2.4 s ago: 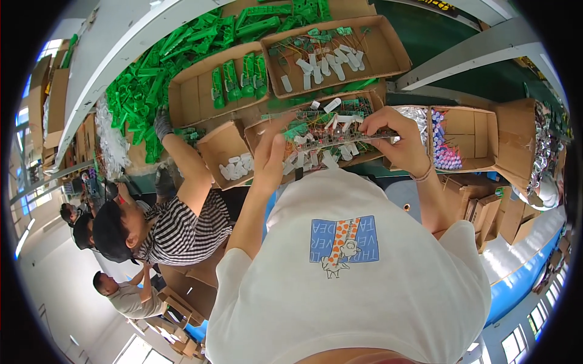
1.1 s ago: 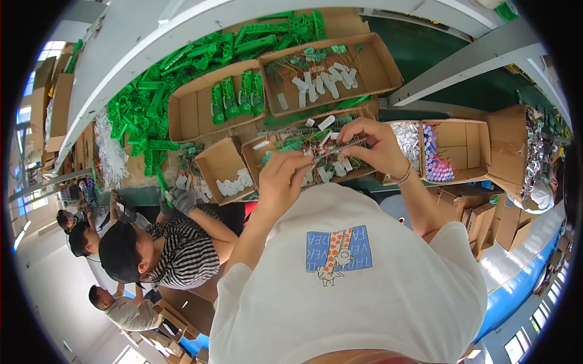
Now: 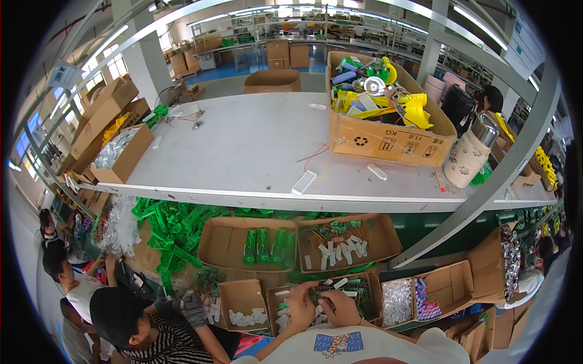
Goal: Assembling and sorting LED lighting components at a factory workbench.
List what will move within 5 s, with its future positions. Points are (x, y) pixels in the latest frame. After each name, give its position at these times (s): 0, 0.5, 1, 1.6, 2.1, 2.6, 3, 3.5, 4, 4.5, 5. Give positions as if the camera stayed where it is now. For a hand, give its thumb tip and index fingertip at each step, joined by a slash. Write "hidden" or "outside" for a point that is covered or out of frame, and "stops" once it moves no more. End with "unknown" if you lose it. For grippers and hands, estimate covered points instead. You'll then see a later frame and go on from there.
green circuit board strip with wires and white tabs: (316, 296) (320, 296) (341, 295) (345, 232) (345, 232) (345, 232) hidden hidden hidden hidden hidden
green circuit board strip with wires and white tabs: hidden hidden hidden (305, 299) (302, 300) (299, 298) (316, 312) (359, 322) (372, 322) (382, 317) (381, 323)
left hand: (307, 290)/(313, 286) (320, 293)/(323, 287) (345, 292)/(342, 285) (311, 232)/(303, 225) (294, 308)/(291, 299) (283, 300)/(280, 291) (302, 319)/(299, 313) (337, 331)/(335, 323) (347, 333)/(350, 328) (366, 328)/(372, 320) (363, 328)/(365, 321)
right hand: (323, 300)/(325, 293) (325, 292)/(325, 290) (351, 284)/(343, 284) (381, 234)/(383, 230) (318, 290)/(318, 286) (314, 298)/(312, 293) (333, 309)/(335, 303) (372, 322)/(372, 313) (384, 324)/(385, 311) (391, 320)/(397, 305) (392, 320)/(391, 316)

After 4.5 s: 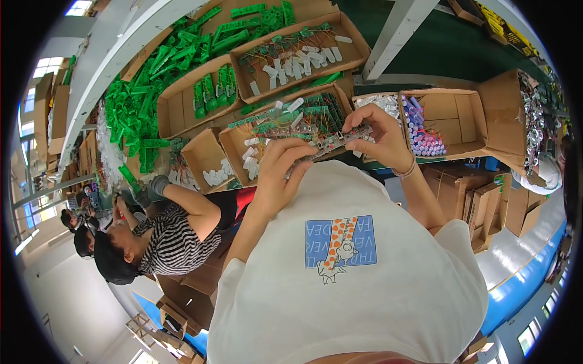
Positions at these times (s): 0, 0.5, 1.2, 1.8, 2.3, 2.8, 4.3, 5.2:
green circuit board strip with wires and white tabs: (330, 145) (331, 153) (311, 138) (309, 120) (310, 75) (315, 18) hidden hidden
green circuit board strip with wires and white tabs: hidden hidden hidden hidden hidden hidden (282, 129) (298, 143)
left hand: (308, 163)/(312, 149) (303, 163)/(306, 152) (281, 131)/(287, 119) (301, 111)/(301, 108) (316, 73)/(310, 69) (307, 20)/(301, 19) (260, 151)/(249, 144) (267, 159)/(255, 146)
right hand: (347, 149)/(353, 124) (348, 150)/(345, 142) (316, 137)/(313, 129) (308, 111)/(307, 106) (319, 61)/(308, 60) (333, 7)/(342, 2) (302, 125)/(299, 101) (326, 144)/(319, 131)

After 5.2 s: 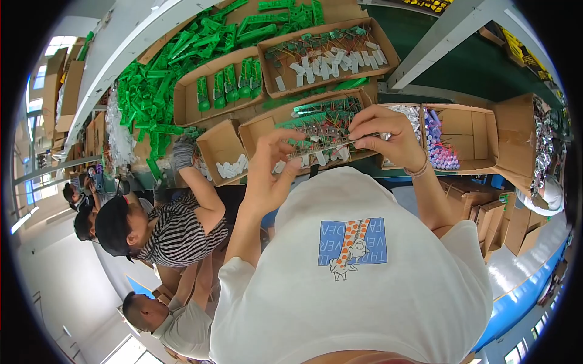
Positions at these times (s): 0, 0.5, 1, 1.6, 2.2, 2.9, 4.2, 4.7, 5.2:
green circuit board strip with wires and white tabs: (332, 147) (343, 144) (351, 144) (342, 138) (337, 134) (301, 64) hidden hidden hidden
green circuit board strip with wires and white tabs: hidden hidden hidden hidden hidden hidden (317, 143) (327, 147) (338, 153)
left hand: (300, 158)/(290, 144) (323, 160)/(316, 148) (327, 158)/(328, 148) (321, 134)/(333, 131) (337, 125)/(335, 116) (304, 61)/(300, 53) (294, 148)/(294, 133) (295, 160)/(290, 145) (307, 170)/(310, 158)
right hand: (358, 150)/(354, 137) (370, 151)/(376, 131) (376, 150)/(379, 134) (354, 141)/(346, 137) (341, 120)/(339, 122) (304, 47)/(293, 47) (336, 150)/(329, 128) (358, 153)/(357, 133) (357, 155)/(353, 135)

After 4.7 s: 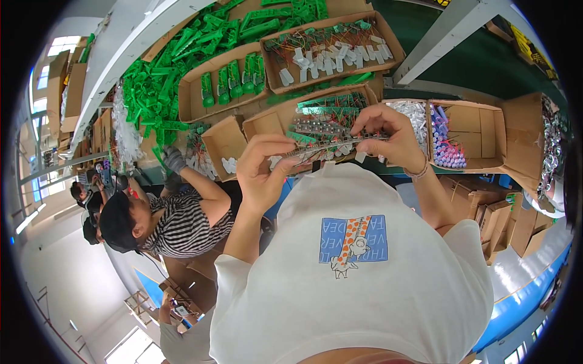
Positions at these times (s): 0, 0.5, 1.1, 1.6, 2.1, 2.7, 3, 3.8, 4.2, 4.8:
green circuit board strip with wires and white tabs: (328, 146) (339, 152) (343, 146) (340, 140) (344, 131) (333, 118) (321, 85) hidden hidden hidden
green circuit board strip with wires and white tabs: hidden hidden hidden hidden hidden hidden hidden (310, 141) (318, 141) (324, 149)
left hand: (295, 159)/(290, 144) (307, 169)/(311, 156) (318, 159)/(317, 150) (315, 142)/(330, 133) (293, 117)/(307, 111) (339, 118)/(338, 110) (332, 81)/(329, 73) (291, 152)/(292, 147) (298, 148)/(297, 139) (288, 160)/(289, 150)
right hand: (359, 152)/(359, 132) (358, 154)/(355, 134) (366, 148)/(366, 136) (351, 135)/(345, 134) (350, 125)/(345, 124) (341, 97)/(335, 94) (334, 61)/(320, 62) (329, 140)/(327, 126) (333, 134)/(331, 122) (341, 150)/(329, 132)

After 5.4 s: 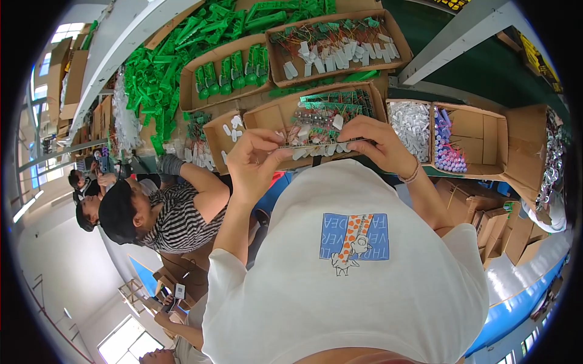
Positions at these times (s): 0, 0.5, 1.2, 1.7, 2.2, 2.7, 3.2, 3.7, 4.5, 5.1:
green circuit board strip with wires and white tabs: (321, 145) (333, 146) (334, 151) (332, 133) (327, 125) (335, 123) (338, 124) (371, 56) hidden hidden
left hand: (285, 152)/(277, 140) (295, 161)/(304, 149) (313, 172)/(321, 152) (309, 135)/(319, 117) (310, 112)/(318, 110) (316, 112)/(328, 106) (333, 115)/(337, 108) (381, 55)/(375, 45) (288, 143)/(289, 136) (295, 145)/(291, 132)
right hand: (350, 147)/(344, 139) (353, 146)/(352, 130) (360, 151)/(362, 140) (357, 129)/(347, 131) (338, 133)/(335, 119) (348, 106)/(339, 114) (344, 110)/(344, 103) (383, 34)/(372, 38) (330, 132)/(327, 121) (346, 130)/(345, 115)

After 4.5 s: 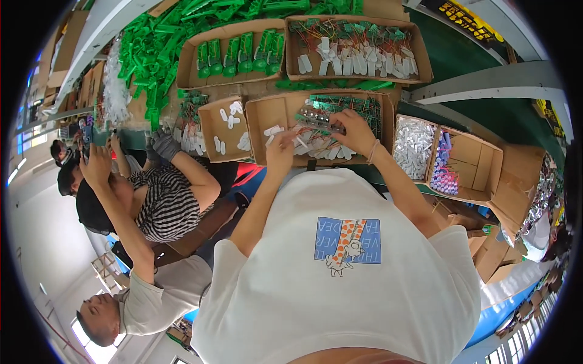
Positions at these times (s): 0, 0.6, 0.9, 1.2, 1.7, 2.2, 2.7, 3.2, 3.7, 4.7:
green circuit board strip with wires and white tabs: (319, 123) (338, 141) (340, 142) (341, 147) (349, 150) (356, 148) (354, 144) (335, 149) (340, 133) (351, 130)
left hand: (289, 139)/(291, 132) (308, 152)/(308, 138) (310, 152)/(310, 139) (312, 151)/(313, 141) (330, 152)/(335, 142) (338, 152)/(335, 148) (336, 151)/(332, 145) (311, 125)/(341, 124) (326, 123)/(335, 120) (358, 132)/(356, 124)
right hand: (336, 135)/(334, 124) (361, 144)/(364, 129) (359, 146)/(365, 132) (364, 149)/(369, 142) (358, 158)/(367, 147) (359, 157)/(369, 135) (368, 149)/(373, 141) (360, 147)/(356, 142) (343, 140)/(344, 133) (362, 121)/(356, 115)

